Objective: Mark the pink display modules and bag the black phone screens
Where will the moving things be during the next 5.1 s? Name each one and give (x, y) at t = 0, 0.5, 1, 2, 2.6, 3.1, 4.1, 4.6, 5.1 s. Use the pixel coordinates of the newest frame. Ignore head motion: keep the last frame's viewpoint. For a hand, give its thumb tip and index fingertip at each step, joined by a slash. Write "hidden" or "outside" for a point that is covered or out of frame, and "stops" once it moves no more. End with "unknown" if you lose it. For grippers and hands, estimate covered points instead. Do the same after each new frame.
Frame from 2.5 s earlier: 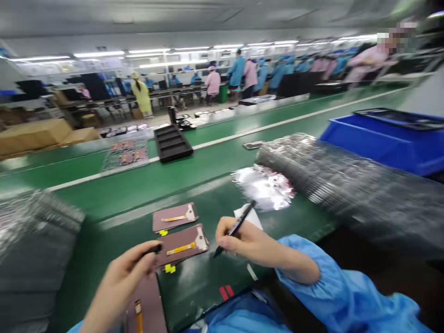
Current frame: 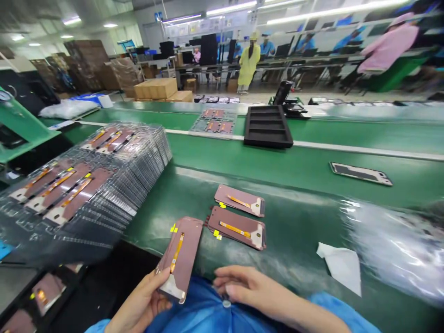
stack of pink-backed black screens: (180, 257) (178, 230) (296, 194) (333, 202) stops
pink-backed display module: (236, 228) (236, 228) (236, 228) (236, 228) (269, 186) (265, 221) (262, 232) (256, 229) (242, 195)
clear protective film: hidden hidden hidden hidden hidden hidden hidden (264, 223) (393, 257)
left hand: (175, 270)/(178, 271) (175, 245)/(181, 247) (197, 219)/(201, 215) (212, 166)/(206, 166) (249, 188)/(244, 189) (281, 205)/(277, 213) (278, 219)/(268, 225) (267, 194)/(269, 209) (246, 170)/(247, 176)
right hand: (227, 282)/(213, 272) (182, 214)/(170, 220) (268, 193)/(280, 174) (273, 209)/(282, 194) (286, 211)/(284, 188) (300, 189)/(289, 185) (283, 197)/(271, 198) (264, 212)/(255, 211) outside

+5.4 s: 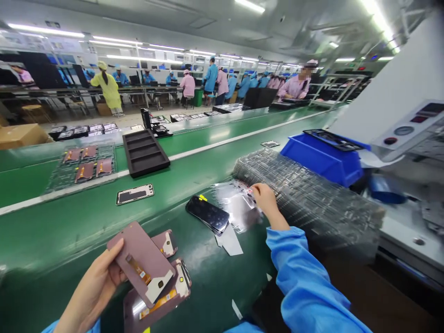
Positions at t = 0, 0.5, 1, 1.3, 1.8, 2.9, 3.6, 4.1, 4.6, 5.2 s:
pink-backed display module: (142, 263) (184, 247) (197, 231) (195, 232) (190, 247) (154, 297) (153, 299) (154, 300) (151, 302) (152, 305)
white and black phone frame: (135, 194) (135, 194) (112, 207) (102, 213) (110, 278) (106, 332) (116, 330) (118, 328) (120, 321) (128, 314)
left hand: (128, 244)/(132, 240) (162, 230)/(174, 238) (110, 201)/(105, 196) (97, 223)/(89, 214) (84, 296)/(87, 257) outside/(134, 267) outside/(135, 268) outside/(136, 268) outside/(134, 269) outside/(134, 270)
right hand: (253, 185)/(252, 188) (199, 217)/(183, 245) (196, 212)/(177, 228) (199, 210)/(177, 225) (195, 257)/(180, 227) (160, 328)/(145, 283) (158, 332)/(142, 289) (157, 332)/(142, 290) outside/(142, 292) outside/(143, 295)

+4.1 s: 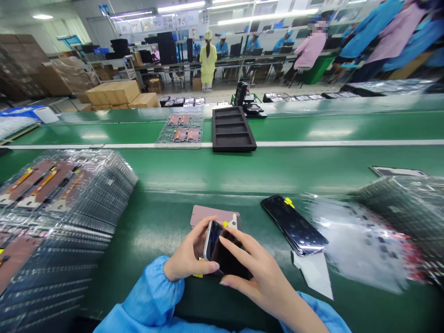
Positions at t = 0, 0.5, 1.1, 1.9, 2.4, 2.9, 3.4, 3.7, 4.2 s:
pink-backed display module: (228, 253) (244, 247) (255, 247) (227, 240) (236, 225) (241, 218) (245, 217) (244, 217) (239, 218)
white and black phone frame: (223, 254) (234, 251) (243, 250) (225, 240) (232, 226) (239, 218) (242, 216) (242, 216) (238, 218)
left hand: (218, 271)/(217, 219) (221, 274)/(219, 219) (219, 282)/(220, 219) (196, 211)/(211, 210) (206, 225)/(222, 223) (227, 251)/(220, 264) (228, 253)/(228, 257) (228, 251)/(225, 261) (221, 246)/(224, 263)
right hand: (224, 275)/(221, 238) (225, 278)/(222, 240) (223, 286)/(222, 243) (244, 257)/(229, 261) (248, 250)/(235, 251) (255, 246)/(239, 235) (250, 250)/(238, 236) (249, 251)/(238, 238) (251, 245)/(239, 233)

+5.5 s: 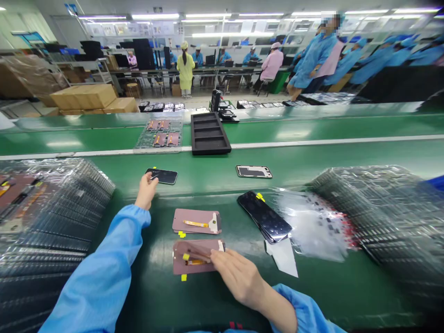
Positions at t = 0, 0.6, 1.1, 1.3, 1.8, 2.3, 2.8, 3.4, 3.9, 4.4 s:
pink-backed display module: (162, 176) (136, 173) (136, 173) (136, 173) (136, 173) (136, 173) (136, 173) (136, 173) (136, 173) hidden
pink-backed display module: (200, 253) (203, 244) (214, 263) (214, 265) (219, 280) (213, 268) (197, 222) (209, 217) (250, 222) (254, 219)
white and black phone frame: (162, 177) (136, 173) (136, 173) (136, 173) (136, 173) (136, 173) (136, 173) (136, 173) hidden hidden
white and black phone frame: (254, 171) (254, 171) (254, 171) (254, 171) (254, 171) (254, 171) (254, 171) (254, 171) (254, 171) (185, 168)
clear protective film: hidden hidden hidden hidden hidden (212, 270) (289, 283) (313, 214) hidden hidden
left hand: (160, 176)/(157, 173) (204, 235)/(208, 232) (214, 246)/(218, 238) (218, 254)/(221, 243) (225, 264)/(222, 264) (213, 238)/(215, 251) (191, 204)/(195, 206) (202, 200)/(203, 199) (217, 183)/(213, 183) (176, 177)/(170, 168)
right hand: (224, 269)/(209, 257) (222, 238)/(217, 225) (222, 243)/(214, 238) (226, 242)/(219, 246) (224, 249)/(213, 244) (212, 266)/(211, 268) (364, 274)/(347, 277) (328, 211)/(338, 204) (259, 205)/(230, 217) (258, 200)/(234, 206)

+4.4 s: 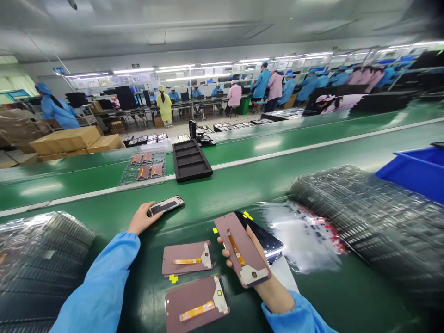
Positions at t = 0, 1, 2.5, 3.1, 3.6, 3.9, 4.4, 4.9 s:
pink-backed display module: (241, 249) (213, 283) (203, 307) (200, 308) (201, 313) (200, 312) (199, 315) (201, 308)
white and black phone frame: (165, 206) (165, 330) (168, 323) (168, 322) (178, 317) (182, 314) (190, 312) (182, 314)
left hand: (162, 213)/(156, 204) outside/(180, 263) outside/(187, 267) outside/(186, 268) outside/(186, 270) outside/(187, 271) outside/(186, 274) outside/(188, 267)
right hand: (243, 226)/(222, 236) (223, 325)/(211, 271) outside/(193, 296) outside/(193, 297) outside/(193, 302) outside/(193, 300) outside/(192, 305) outside/(194, 297)

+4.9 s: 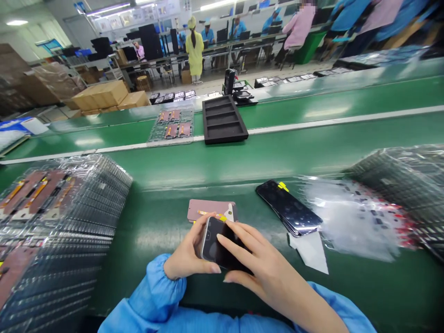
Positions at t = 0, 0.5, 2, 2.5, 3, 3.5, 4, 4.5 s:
pink-backed display module: (225, 246) (225, 247) (227, 259) (232, 231) (238, 228) (226, 220) stops
white and black phone frame: (224, 247) (224, 248) (227, 259) (232, 231) (238, 228) (226, 220) stops
right hand: (228, 268)/(219, 237) (226, 268)/(218, 239) (242, 238)/(247, 255) (245, 215)/(246, 229) (252, 214)/(247, 223) (247, 271)/(236, 232) (244, 261)/(237, 231) (244, 257)/(236, 234)

